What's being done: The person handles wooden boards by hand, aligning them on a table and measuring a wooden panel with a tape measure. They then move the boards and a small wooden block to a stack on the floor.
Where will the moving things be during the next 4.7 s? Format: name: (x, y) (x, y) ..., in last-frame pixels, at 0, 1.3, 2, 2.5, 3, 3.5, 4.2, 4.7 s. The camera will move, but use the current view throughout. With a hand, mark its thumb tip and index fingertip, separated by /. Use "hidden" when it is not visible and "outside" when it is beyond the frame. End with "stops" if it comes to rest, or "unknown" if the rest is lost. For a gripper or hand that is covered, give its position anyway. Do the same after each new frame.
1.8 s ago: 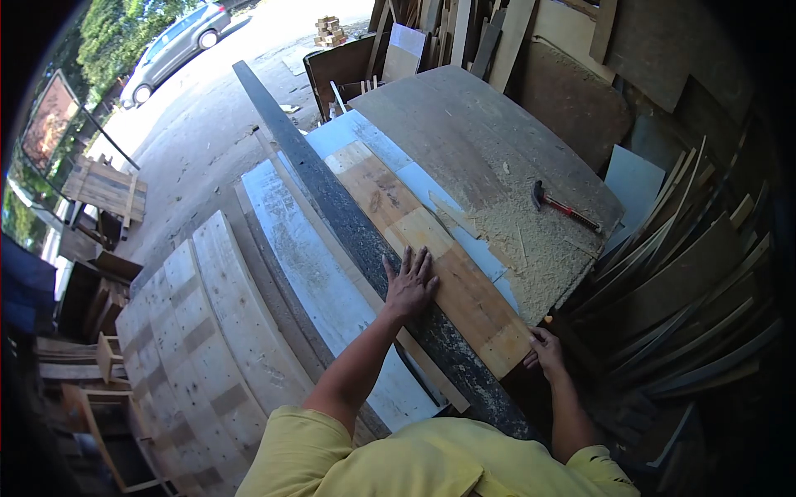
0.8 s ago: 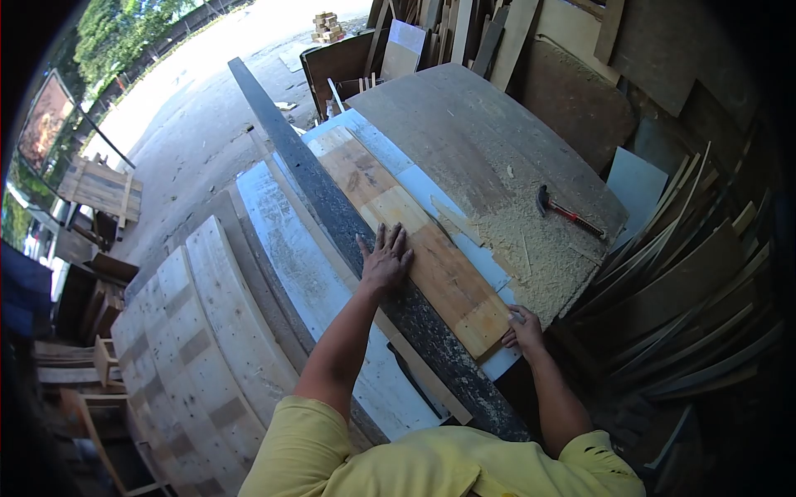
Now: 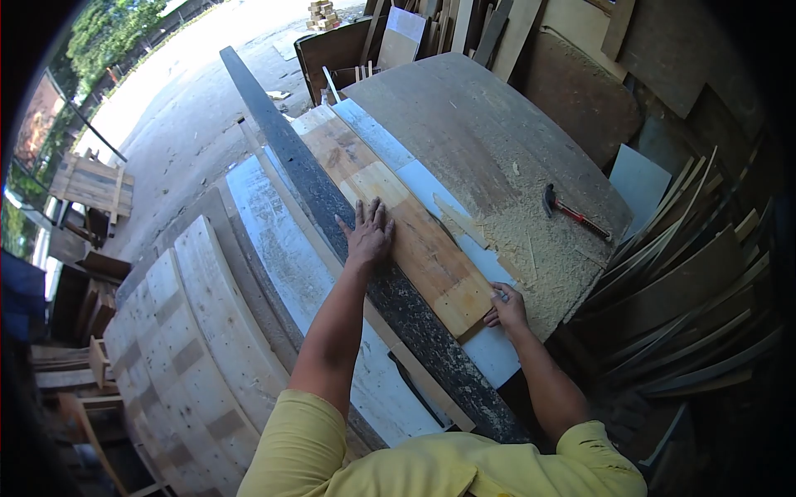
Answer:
orange-brown wooden plank: (387, 205) (375, 184) (359, 174) (327, 144) (317, 133) (404, 247) (704, 237) (563, 306)
long thin wooden strip: (342, 273) (342, 273) (342, 273) (342, 273) (342, 273) (342, 273) (342, 273) (355, 251)
right hand: (492, 293)/(490, 284) (444, 304)/(450, 308) (420, 276)/(424, 280) (376, 218)/(378, 226) (362, 173)/(365, 173) (536, 363)/(543, 344) (612, 389)/(617, 348) (596, 407)/(597, 403)

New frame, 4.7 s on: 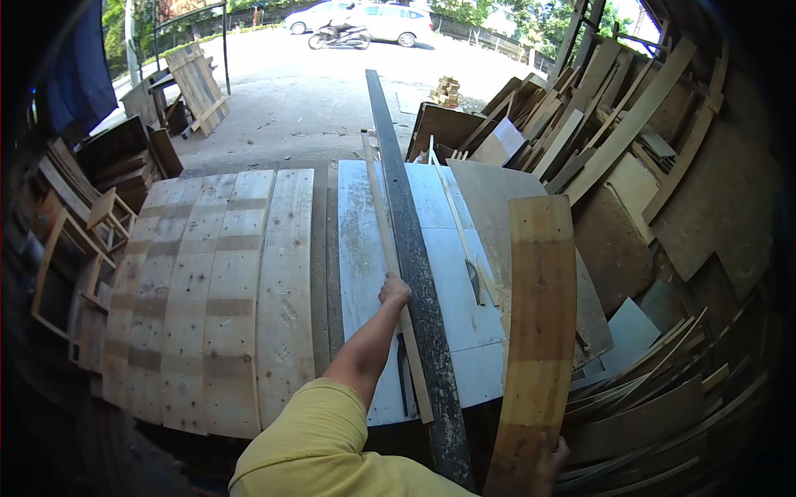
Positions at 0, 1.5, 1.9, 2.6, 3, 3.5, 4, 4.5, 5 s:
orange-brown wooden plank: (541, 342) (494, 443) (489, 429) (482, 403) (475, 381) (483, 377) (486, 380) (484, 376) (488, 374)
left hand: (404, 285)/(390, 277) (480, 382)/(471, 363) (470, 370)/(459, 344) unknown
right hand: (544, 433)/(544, 436) (515, 477)/(513, 482) (513, 464)/(512, 470) (508, 438)/(509, 444) (501, 413)/(502, 424) (504, 405)/(504, 412) (518, 473)/(521, 471) (524, 474)/(524, 466) (522, 467)/(523, 460)

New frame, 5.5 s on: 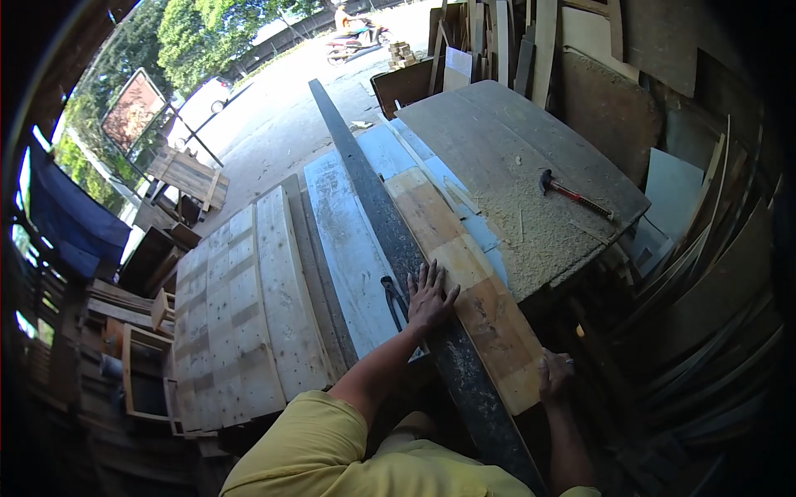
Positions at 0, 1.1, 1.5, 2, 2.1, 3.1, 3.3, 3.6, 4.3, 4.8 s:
orange-brown wooden plank: (461, 267) (434, 232) (426, 215) (415, 200) (410, 196) (410, 192) (407, 184) (404, 179) (395, 169) (391, 163)
right hand: (544, 362)/(546, 351) (509, 303)/(515, 294) (496, 277)/(499, 269) (485, 257)/(488, 249) (485, 256)/(487, 248) (461, 298)/(467, 295) (453, 286)/(461, 280) (447, 275)/(453, 268) (434, 254)/(442, 250) (425, 240)/(432, 237)

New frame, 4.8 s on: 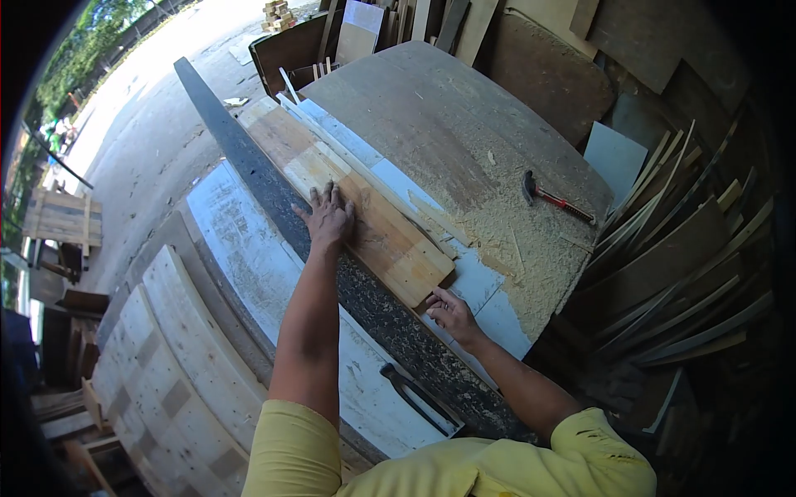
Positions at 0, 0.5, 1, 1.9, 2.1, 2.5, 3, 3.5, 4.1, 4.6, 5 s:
orange-brown wooden plank: (337, 190) (327, 184) (308, 163) (291, 151) (289, 149) (284, 149) (283, 145) (306, 168) (433, 313) (474, 403) outside
long thin wooden strip: hidden hidden hidden hidden hidden hidden (327, 249) (323, 261) (334, 282) stops
short wood sliver: hidden hidden (415, 213) (429, 116) (383, 98) stops
left hand: (349, 202)/(332, 186) (341, 194)/(325, 178) (319, 169)/(303, 157) (368, 114)/(353, 101) (318, 179)/(309, 183) (360, 248)/(354, 258) (362, 254)/(355, 253) (349, 275)/(340, 282) (394, 294)/(425, 283) (437, 387)/(463, 357) (429, 479)/(427, 465)
right hand: (429, 311)/(427, 297) (417, 300)/(418, 292) (383, 264)/(385, 261) (353, 238)/(357, 240) (354, 233)/(356, 233) (362, 226)/(363, 226) (361, 198)/(361, 210) (402, 240)/(401, 240) (539, 442)/(546, 418) (561, 488)/(569, 465) outside/(553, 484)

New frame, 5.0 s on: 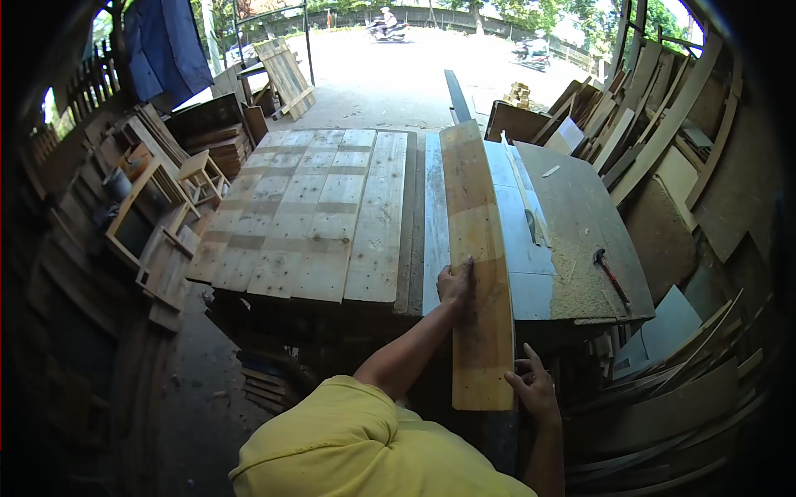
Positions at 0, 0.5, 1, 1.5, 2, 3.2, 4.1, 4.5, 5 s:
orange-brown wooden plank: (478, 255) (415, 236) (376, 210) stops
left hand: (470, 258)/(464, 272) (401, 237)/(395, 242) (262, 212)/(252, 208) (208, 237)/(199, 250) (209, 235)/(200, 250) (235, 204)/(218, 204) (365, 245)/(357, 223) (383, 250)/(368, 229) (376, 253)/(358, 231)
right hand: (509, 373)/(527, 347) (429, 315)/(436, 303) (381, 261)/(393, 255) (377, 267)/(401, 260) (373, 269)/(404, 257) (382, 225)/(404, 220) (557, 321)/(556, 321) (584, 359)/(580, 360) (594, 349)/(593, 354)

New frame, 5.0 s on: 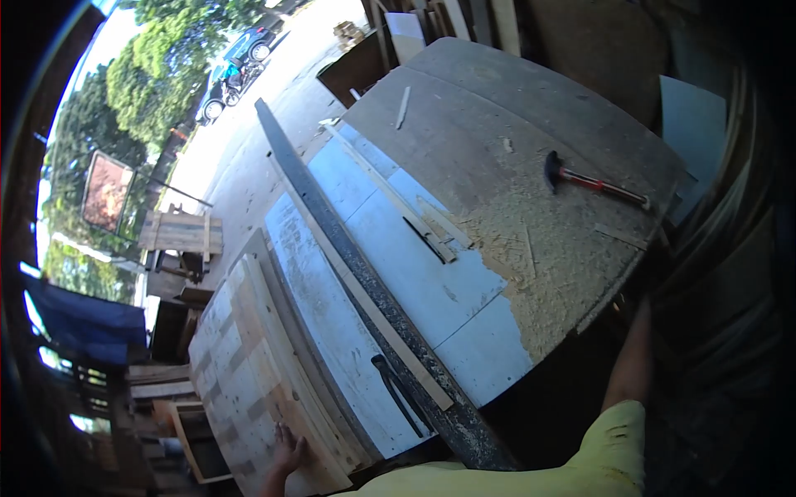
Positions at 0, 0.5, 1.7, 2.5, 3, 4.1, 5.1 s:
right hand: (635, 266)/(637, 268) (619, 259)/(623, 261) (626, 276)/(635, 269) outside/(293, 482) (327, 495)/(298, 481) outside/(310, 493) outside

